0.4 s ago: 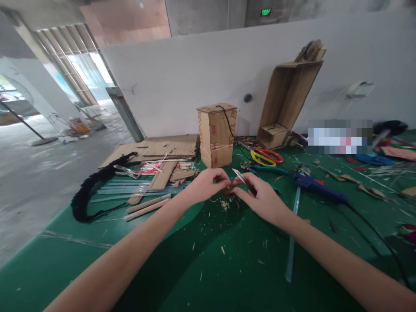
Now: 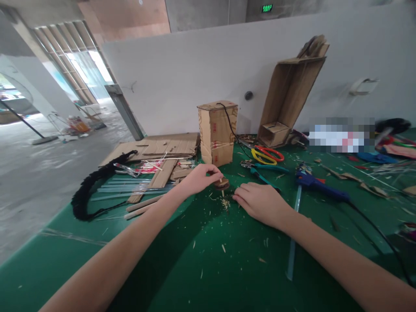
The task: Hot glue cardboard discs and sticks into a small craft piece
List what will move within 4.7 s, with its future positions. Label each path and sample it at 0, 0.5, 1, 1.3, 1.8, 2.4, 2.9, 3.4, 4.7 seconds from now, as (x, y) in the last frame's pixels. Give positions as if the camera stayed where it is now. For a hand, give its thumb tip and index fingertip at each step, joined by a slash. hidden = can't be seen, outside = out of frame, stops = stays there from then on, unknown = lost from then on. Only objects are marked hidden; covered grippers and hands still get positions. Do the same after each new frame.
right hand: (238, 195)/(241, 199) (235, 193)/(242, 197) (235, 195)/(243, 197) (233, 199)/(240, 199) (236, 194)/(244, 197) (237, 195)/(244, 199) (238, 196)/(244, 198) (237, 200)/(244, 201) (245, 205)/(242, 204)

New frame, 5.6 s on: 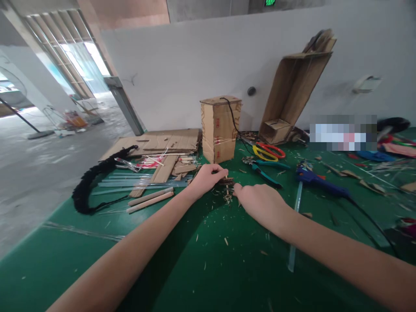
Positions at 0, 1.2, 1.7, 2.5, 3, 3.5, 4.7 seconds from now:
right hand: (250, 198)/(243, 196) (244, 196)/(243, 196) stops

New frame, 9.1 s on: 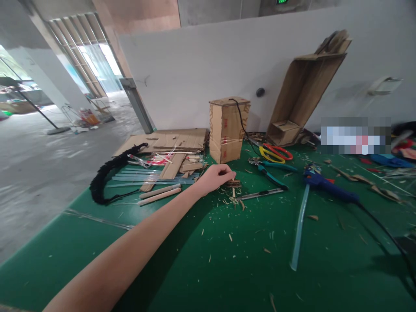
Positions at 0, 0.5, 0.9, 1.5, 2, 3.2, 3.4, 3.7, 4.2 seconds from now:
slim metal utility knife: (263, 193) (263, 193) (259, 193) (252, 190) (250, 189) (249, 193) (250, 192) (250, 192) (249, 196)

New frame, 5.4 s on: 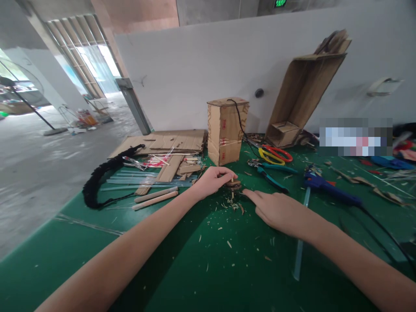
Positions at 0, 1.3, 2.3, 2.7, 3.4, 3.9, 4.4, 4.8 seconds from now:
right hand: (260, 204)/(244, 193) (247, 200)/(257, 204) (249, 202)/(256, 208) (247, 200)/(255, 204) (247, 200)/(255, 204) (248, 201)/(253, 204) (248, 199)/(256, 202) (248, 204)/(255, 208)

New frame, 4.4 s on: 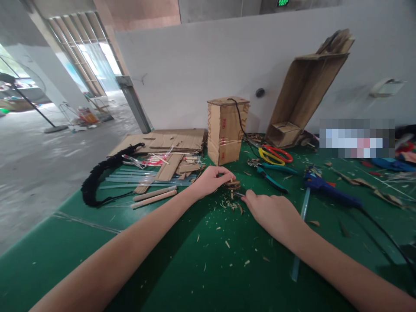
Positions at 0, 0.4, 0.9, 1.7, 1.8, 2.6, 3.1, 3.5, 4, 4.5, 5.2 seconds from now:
right hand: (247, 199)/(254, 203) (246, 204)/(253, 208) (247, 195)/(251, 199) (253, 203)/(249, 202) (253, 200)/(249, 200) (254, 201)/(249, 200) (255, 206)/(247, 205) (250, 198)/(248, 198) (255, 205)/(246, 202) (253, 201)/(247, 199) (247, 204)/(252, 208)

